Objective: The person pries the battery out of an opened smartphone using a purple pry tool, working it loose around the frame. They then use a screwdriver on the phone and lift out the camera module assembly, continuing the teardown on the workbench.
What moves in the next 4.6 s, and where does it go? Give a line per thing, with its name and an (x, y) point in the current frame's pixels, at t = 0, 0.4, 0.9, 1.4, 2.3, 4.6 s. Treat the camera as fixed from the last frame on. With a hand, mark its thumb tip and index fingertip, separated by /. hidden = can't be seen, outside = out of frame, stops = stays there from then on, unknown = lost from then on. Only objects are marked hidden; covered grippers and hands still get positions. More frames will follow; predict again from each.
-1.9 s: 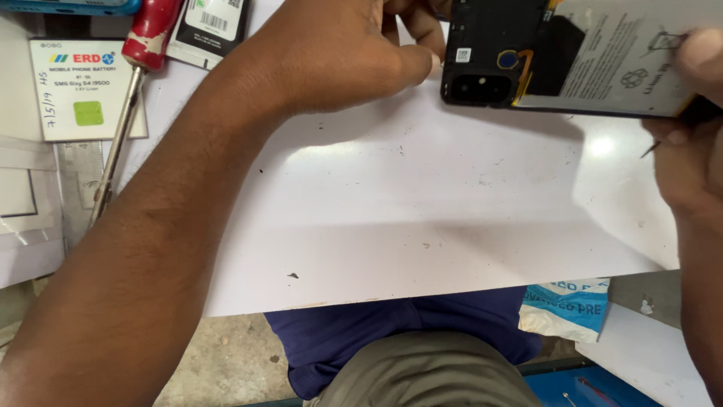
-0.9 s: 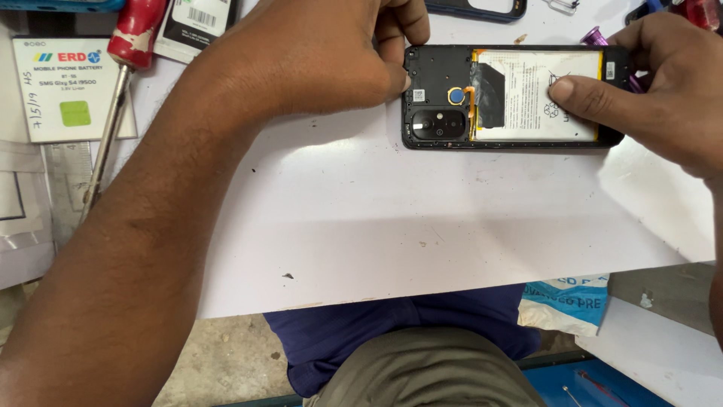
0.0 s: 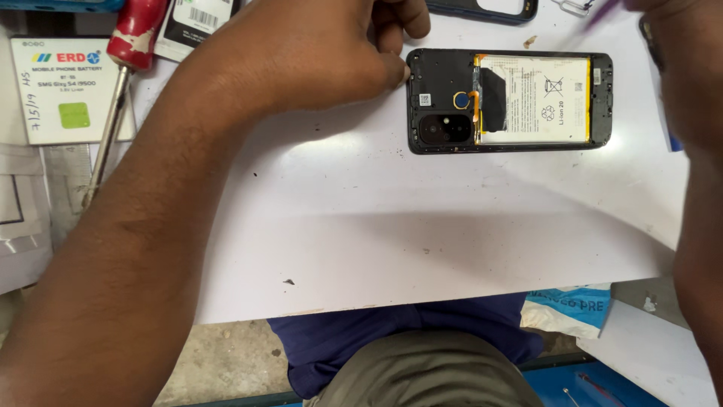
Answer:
purple precision screwdriver: (604, 11) (486, 19) (475, 26) (476, 26) (465, 22) hidden
left hand: (394, 72)/(408, 37) (396, 60)/(412, 46) (395, 63)/(413, 53) (395, 63)/(412, 53) (468, 64)/(441, 38) (382, 60)/(410, 25)
right hand: outside/(617, 21) (547, 2)/(533, 19) (505, 9)/(504, 14) (496, 7)/(501, 9) (490, 16)/(493, 18) outside/(606, 12)

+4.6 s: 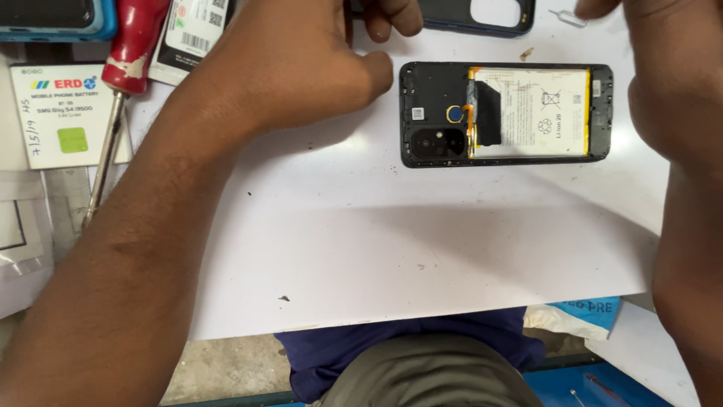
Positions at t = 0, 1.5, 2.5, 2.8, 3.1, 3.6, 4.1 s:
opened smartphone with exposed battery: (506, 114) (508, 116) (527, 116) (522, 135) (525, 136) (607, 93) (606, 65)
left hand: (372, 72)/(399, 36) (432, 164)/(427, 47) (429, 114)/outside (393, 89)/outside (392, 87)/outside (396, 81)/(420, 29) (412, 158)/(408, 148)
right hand: (608, 4)/(602, 16) (566, 145)/(613, 29) (612, 140)/(639, 128) (568, 151)/(590, 168) (573, 161)/(591, 187) (658, 123)/(706, 116) (681, 95)/(697, 91)

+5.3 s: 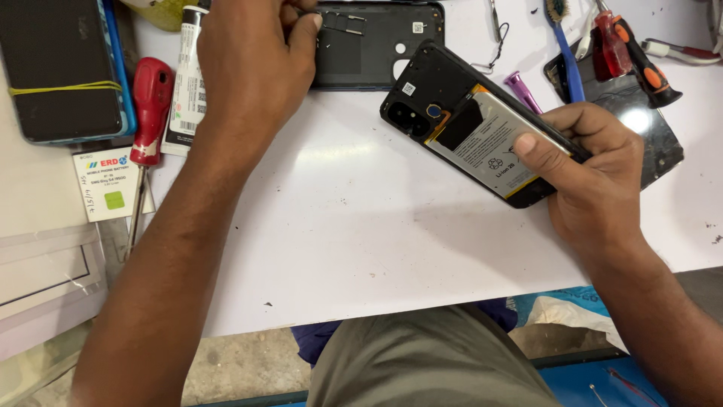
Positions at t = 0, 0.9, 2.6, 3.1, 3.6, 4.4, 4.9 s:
opened smartphone with exposed battery: (483, 127) (424, 98) (414, 103) (417, 107) (413, 108) (406, 113) (404, 119)
orange and black screwdriver: (643, 62) (643, 62) (643, 62) (643, 62) (643, 62) (642, 60) (719, 58)
left hand: (312, 19)/(307, 16) (404, 127)/(407, 120) (390, 139)/(399, 127) (393, 142)/(402, 131) (388, 136)/(401, 127) (380, 128)/(397, 117) (387, 123)/(402, 103)
right hand: (527, 142)/(530, 140) (517, 100)/(475, 101) unknown

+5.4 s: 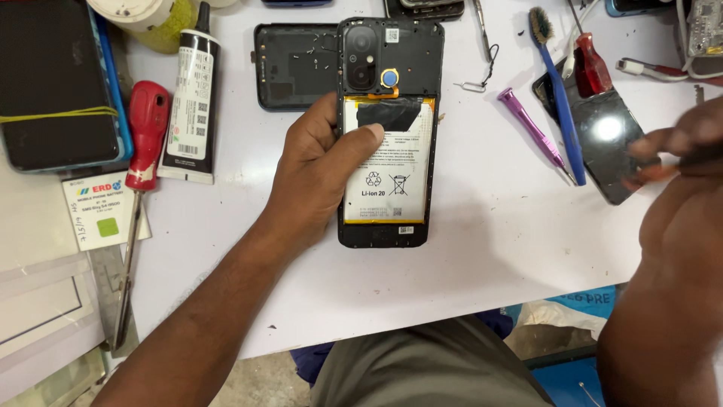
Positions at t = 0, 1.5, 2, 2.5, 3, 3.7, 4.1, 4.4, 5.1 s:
opened smartphone with exposed battery: (389, 136) (346, 100) (366, 109) (376, 116) (393, 149) (394, 158) (393, 158) (388, 154) (388, 154)
orange and black screwdriver: (683, 166) (596, 127) (591, 120) (578, 131) (587, 156) (509, 197) (492, 197) (460, 206) (562, 185)
left hand: (374, 131)/(386, 113) (333, 94)/(339, 79) (354, 106)/(364, 88) (366, 118)/(371, 98) (392, 141)/(397, 118) (392, 145)/(396, 128) (394, 146)/(396, 127) (385, 142)/(391, 123) (385, 144)/(392, 120)
right hand: (656, 151)/(658, 133) (681, 102)/(574, 137) (600, 111)/(565, 135) (576, 128)/(545, 126) (546, 148)/(558, 128) (467, 172)/(485, 157) (464, 176)/(462, 163) (444, 186)/(435, 168) (517, 176)/(524, 147)

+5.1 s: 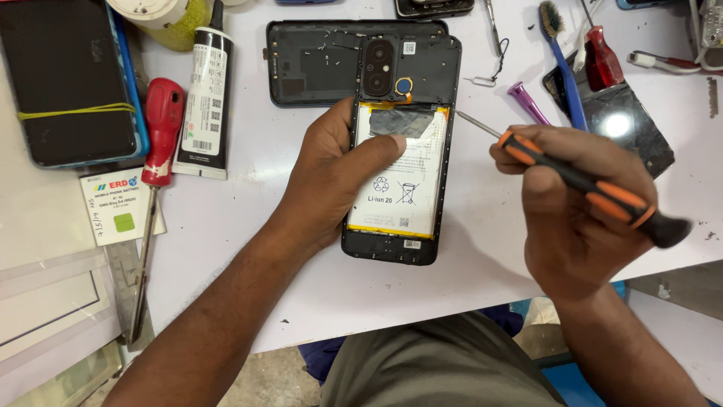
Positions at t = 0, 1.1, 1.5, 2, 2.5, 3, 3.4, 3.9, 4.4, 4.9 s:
opened smartphone with exposed battery: (401, 153) (408, 175) (416, 175) (415, 184) (412, 178) (409, 177) (412, 177) (416, 189) stops
orange and black screwdriver: (582, 181) (512, 187) (592, 158) (570, 89) (558, 140) (516, 182) (519, 173) (511, 172) (509, 182) (505, 187)
left hand: (399, 142)/(405, 118) (383, 118)/(372, 73) (371, 105)/(385, 110) (369, 116)/(393, 109) (360, 115)/(382, 106) (401, 167)/(374, 78) (411, 185)/(373, 80) (404, 181)/(384, 93) (398, 173)/(380, 92) (394, 170)/(380, 90)
right hand: (535, 172)/(541, 143) (467, 202)/(474, 168) (560, 152)/(551, 100) (507, 101)/(492, 91) (485, 142)/(499, 127) (460, 173)/(479, 152) (482, 172)/(496, 153) (491, 177)/(507, 162) (494, 189)/(507, 175) (493, 191)/(504, 176)

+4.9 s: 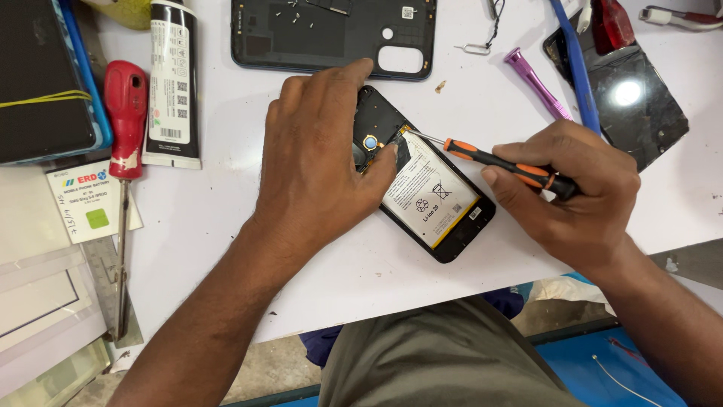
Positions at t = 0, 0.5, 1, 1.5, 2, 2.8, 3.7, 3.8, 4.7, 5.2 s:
opened smartphone with exposed battery: (407, 172) (410, 171) (405, 171) (404, 172) (404, 173) (398, 216) (398, 219) (397, 219) (394, 223) (391, 223)
orange and black screwdriver: (503, 166) (494, 175) (473, 188) (479, 173) (465, 186) (521, 164) (512, 156) (513, 156) hidden hidden
left hand: (383, 153)/(362, 63) (386, 149)/(365, 63) (384, 141)/(366, 59) (384, 134)/(367, 56) (386, 134)/(371, 56) (385, 161)/(408, 102) (392, 169)/(409, 130) (391, 170)/(407, 134) (389, 171)/(397, 150) (388, 172)/(396, 151)
right hand: (489, 171)/(502, 155) (480, 179)/(497, 166) (468, 189)/(479, 182) (476, 180)/(491, 172) (462, 192)/(476, 186) (511, 173)/(518, 156) (512, 167)/(514, 152) (511, 167)/(514, 152) (604, 9)/outside outside

